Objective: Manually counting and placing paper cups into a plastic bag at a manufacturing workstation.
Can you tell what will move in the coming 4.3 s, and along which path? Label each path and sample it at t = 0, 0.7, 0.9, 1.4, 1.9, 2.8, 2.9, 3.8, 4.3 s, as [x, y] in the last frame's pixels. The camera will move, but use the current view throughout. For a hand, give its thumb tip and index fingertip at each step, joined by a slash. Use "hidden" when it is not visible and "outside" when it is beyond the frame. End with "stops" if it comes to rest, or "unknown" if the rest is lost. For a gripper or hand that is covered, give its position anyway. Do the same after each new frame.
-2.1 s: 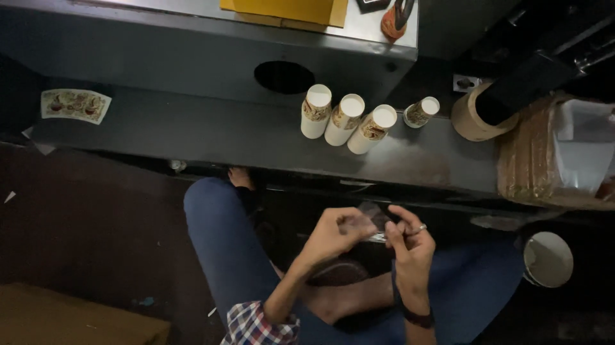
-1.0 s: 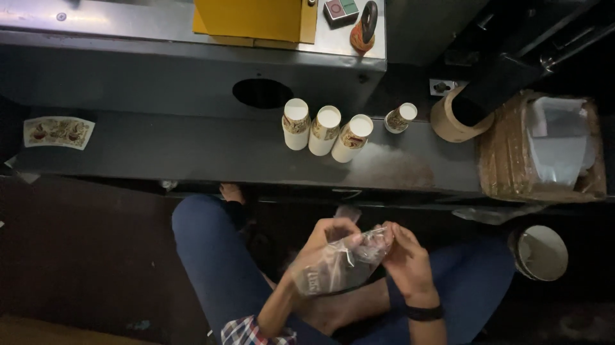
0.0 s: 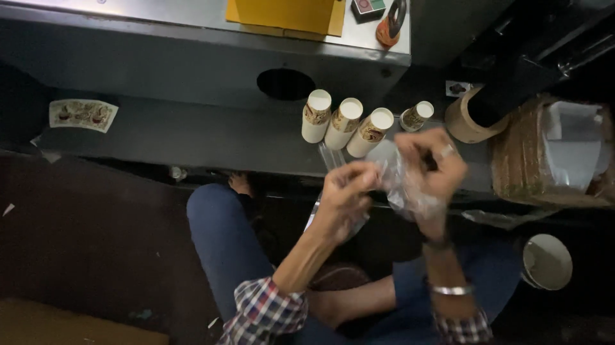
tall stack of paper cups: [370, 132] [390, 168] [374, 223] [392, 303] [412, 278] [388, 243] [388, 248] hidden hidden
clear plastic bag: [404, 182] [393, 167] [376, 226] [393, 300] [409, 278] [386, 250] [386, 252] hidden hidden
clear plastic bag: [329, 192] [337, 180] [343, 195] [343, 254] [343, 234] [314, 251] [317, 247] [323, 252] [383, 248]
left hand: [372, 180]/[381, 177] [359, 180]/[364, 181] [362, 195]/[370, 199] [426, 252]/[424, 245] [415, 244]/[415, 247] [397, 244]/[387, 234] [399, 248]/[389, 234] [385, 218]/[381, 208] [402, 250]/[399, 229]
right hand: [399, 145]/[401, 148] [390, 167]/[384, 160] [385, 181]/[389, 180] [415, 267]/[404, 279] [446, 233]/[448, 224] [384, 251]/[403, 226] [385, 258]/[406, 231] [366, 248]/[368, 234] [415, 231]/[409, 237]

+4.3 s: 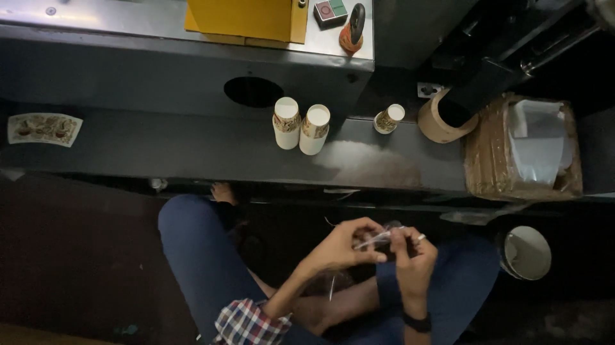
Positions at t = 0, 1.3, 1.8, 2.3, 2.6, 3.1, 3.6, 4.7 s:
tall stack of paper cups: [314, 129] [314, 129] [314, 129] [314, 129] [328, 136] [325, 234] [354, 259] [361, 264]
clear plastic bag: [363, 249] [372, 257] [339, 264] [352, 126] [332, 131] [323, 237] [359, 255] [359, 267]
left hand: [382, 251]/[379, 230] [377, 235]/[376, 241] [363, 225]/[358, 230] [315, 163]/[324, 156] [310, 158]/[319, 154] [337, 200]/[341, 197] [385, 244]/[383, 235] [378, 222]/[370, 239]
right hand: [394, 232]/[389, 238] [412, 228]/[397, 235] [358, 239]/[362, 238] [330, 109]/[324, 96] [341, 129]/[341, 117] [352, 201]/[348, 197] [389, 240]/[378, 250] [386, 228]/[392, 206]

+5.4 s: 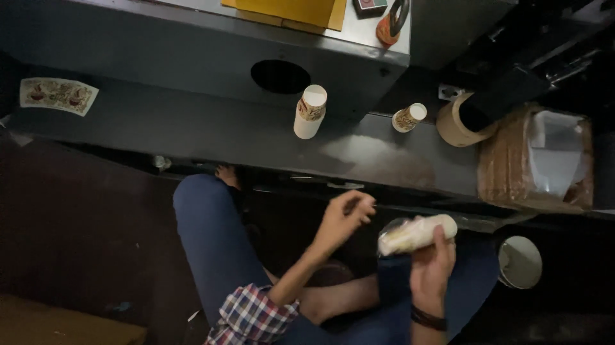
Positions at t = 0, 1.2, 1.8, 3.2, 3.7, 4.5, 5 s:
left hand: [372, 207]/[375, 203] [388, 251]/[402, 235] [389, 249]/[396, 234] [398, 251]/[395, 222] [395, 241]/[396, 216] [367, 211]/[376, 215] [357, 209]/[382, 212]
right hand: [427, 230]/[425, 219] [403, 220]/[389, 232] [405, 218]/[401, 208] [409, 221]/[396, 240] [413, 222]/[399, 216] [391, 225]/[393, 211] [371, 241]/[346, 224]

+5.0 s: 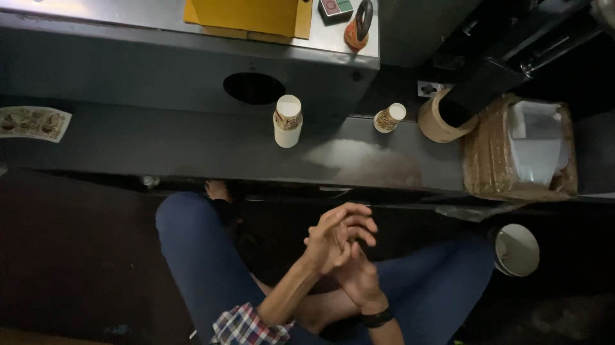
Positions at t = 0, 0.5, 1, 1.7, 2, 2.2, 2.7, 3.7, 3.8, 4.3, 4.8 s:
left hand: [340, 210]/[366, 211] [359, 216]/[372, 223] [370, 225]/[377, 226] [377, 233]/[382, 233] [371, 230]/[377, 231] [368, 227]/[375, 228] [372, 234]/[383, 236] [371, 229]/[381, 226] [372, 229]/[382, 222] [371, 230]/[380, 218] [368, 224]/[380, 227]
right hand: [358, 241]/[333, 225] [343, 250]/[337, 239] [351, 244]/[337, 225] [350, 242]/[339, 226] [365, 246]/[346, 225] [371, 243]/[353, 234] [361, 245]/[341, 224] [358, 239]/[348, 223] [368, 238]/[354, 221] [371, 235]/[348, 215] [348, 239]/[347, 226]

